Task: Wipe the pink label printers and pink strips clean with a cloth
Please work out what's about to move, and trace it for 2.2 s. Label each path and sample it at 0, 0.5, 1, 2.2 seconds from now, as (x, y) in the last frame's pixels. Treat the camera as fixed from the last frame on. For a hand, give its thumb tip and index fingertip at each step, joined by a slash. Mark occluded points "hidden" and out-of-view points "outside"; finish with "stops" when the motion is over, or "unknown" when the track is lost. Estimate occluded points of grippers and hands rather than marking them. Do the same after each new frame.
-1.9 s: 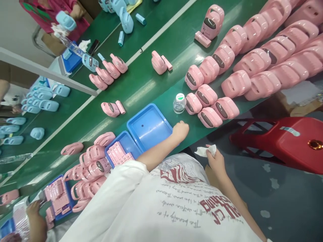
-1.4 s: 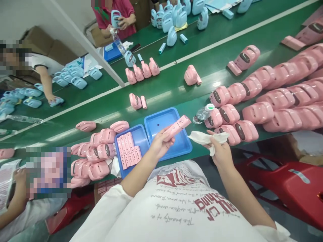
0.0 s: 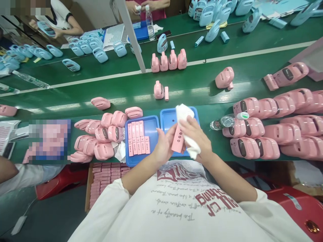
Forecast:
white cloth: (188, 128) (202, 142) (184, 142) (178, 127)
pink strip: (178, 137) (168, 125) (167, 126) (163, 121)
left hand: (155, 124)/(185, 125) (163, 118)/(175, 128) (162, 123)/(173, 126) (164, 144)/(160, 134)
right hand: (186, 146)/(181, 131) (204, 132)/(198, 130) (176, 138)/(175, 130) (175, 124)/(172, 124)

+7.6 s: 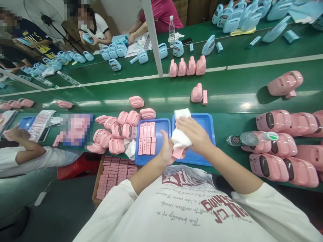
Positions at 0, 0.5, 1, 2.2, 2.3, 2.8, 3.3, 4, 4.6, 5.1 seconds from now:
white cloth: (181, 130) (217, 120) (201, 135) (213, 149) (223, 156) (258, 197) (252, 198) (249, 200) (253, 196) (256, 151)
pink strip: (179, 148) (177, 132) (184, 138) (182, 123) stops
pink strip: hidden hidden hidden (181, 143) (194, 145) hidden hidden (222, 149) (226, 156) (214, 143)
left hand: (161, 127)/(186, 135) (172, 125)/(181, 130) (177, 131)/(183, 136) (177, 148)/(178, 141) (192, 148)/(195, 144) (233, 156)/(230, 150) (229, 150)/(225, 149) (225, 150)/(220, 146) (230, 158)/(227, 154) (208, 150)/(212, 139)
right hand: (180, 143)/(171, 133) (215, 123)/(208, 115) (193, 137)/(189, 135) (210, 143)/(210, 142) (222, 150)/(222, 148) (262, 192)/(259, 188) (257, 193)/(252, 188) (255, 196)/(250, 190) (260, 191)/(253, 186) (264, 150)/(250, 139)

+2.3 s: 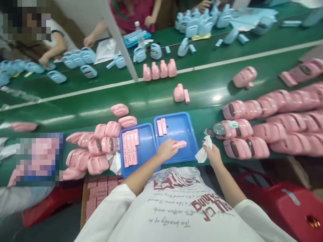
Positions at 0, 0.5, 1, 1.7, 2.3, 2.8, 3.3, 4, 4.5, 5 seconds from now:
white cloth: (204, 149) (236, 179) (232, 181) (231, 183) (232, 179) (224, 142) (208, 146) (167, 161) (203, 125) (196, 145)
pink strip: (178, 145) hidden hidden (203, 142) (206, 149) (189, 145) (177, 142) (164, 131) (162, 142) (149, 142)
left hand: (177, 148)/(178, 144) (212, 147)/(209, 142) (208, 142)/(205, 141) (204, 143)/(201, 140) (209, 150)/(207, 146) (186, 152)/(186, 143) (172, 148)/(172, 139) (137, 133)/(170, 131) (133, 135)/(168, 129) (137, 132)/(155, 142)
right hand: (202, 144)/(202, 142) (237, 173)/(235, 169) (234, 175)/(230, 171) (234, 178)/(230, 173) (236, 173)/(231, 169) (229, 141)/(218, 132) (198, 140)/(190, 129) (172, 166)/(159, 160) (200, 127)/(196, 111) (194, 140)/(181, 136)

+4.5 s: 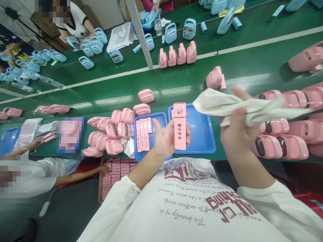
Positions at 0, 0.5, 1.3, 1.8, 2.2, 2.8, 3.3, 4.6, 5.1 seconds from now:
white cloth: (235, 108) (220, 132) (185, 131) (209, 124) (194, 164) (182, 144) (189, 135) (200, 106) (213, 127)
pink label printer: (146, 95) (146, 95) (146, 95) (146, 95) (146, 95) (146, 95) (146, 95) (165, 103) (170, 115)
pink strip: (180, 126) (167, 126) (177, 127) (182, 128) (168, 120) (178, 124) (183, 126) (182, 112) (182, 112)
left hand: (150, 118)/(188, 114) (156, 114)/(174, 126) unknown
right hand: (230, 110)/(228, 92) (219, 126)/(202, 122) (188, 141)/(182, 127) (204, 125)/(199, 108) (191, 159)/(181, 152) (184, 154)/(175, 147) (181, 140)/(182, 137) (198, 106)/(196, 101) (218, 127)/(213, 120)

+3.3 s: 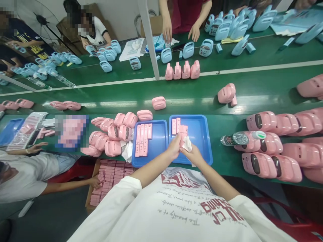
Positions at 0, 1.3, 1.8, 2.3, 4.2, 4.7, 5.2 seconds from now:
white cloth: (187, 144) (200, 118) (210, 139) (249, 136) (268, 135) (258, 130) (188, 153)
pink label printer: (159, 103) (167, 109) (171, 121) (180, 130) (177, 140) (179, 137) (177, 138)
pink strip: (183, 135) (183, 121) stops
left hand: (182, 131)/(187, 134) (168, 109)/(167, 112) (165, 111)/(166, 117) (171, 121)/(174, 119) (177, 131)/(183, 126) (185, 128)/(190, 131) (183, 125)/(187, 132)
right hand: (179, 148)/(180, 146) (198, 118)/(196, 113) (215, 140)/(211, 132) (255, 139)/(259, 131) (274, 130)/(275, 131) (259, 127)/(260, 122) (187, 151)/(182, 143)

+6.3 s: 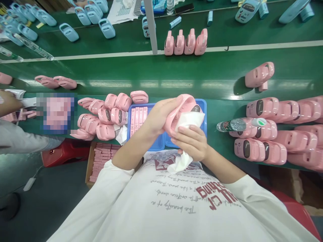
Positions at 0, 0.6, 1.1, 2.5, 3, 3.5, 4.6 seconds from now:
white cloth: (187, 134) (225, 136) (220, 110) (220, 113) (190, 123) (210, 92) (179, 76)
pink label printer: (182, 116) (179, 122) (187, 112) (183, 109) (181, 137) (198, 103) (173, 82)
pink strip: (173, 106) (173, 106) (173, 106) (173, 106) (173, 106) hidden (165, 85)
left hand: (183, 95)/(186, 107) (171, 105)/(166, 119) (187, 88)/(189, 94) (166, 95)/(179, 93) (182, 117)/(182, 124) unknown
right hand: (181, 148)/(174, 141) (212, 129)/(202, 113) (202, 108)/(189, 104) (209, 108)/(202, 95) (188, 126)/(187, 124) (200, 100)/(203, 99) (173, 82)/(176, 81)

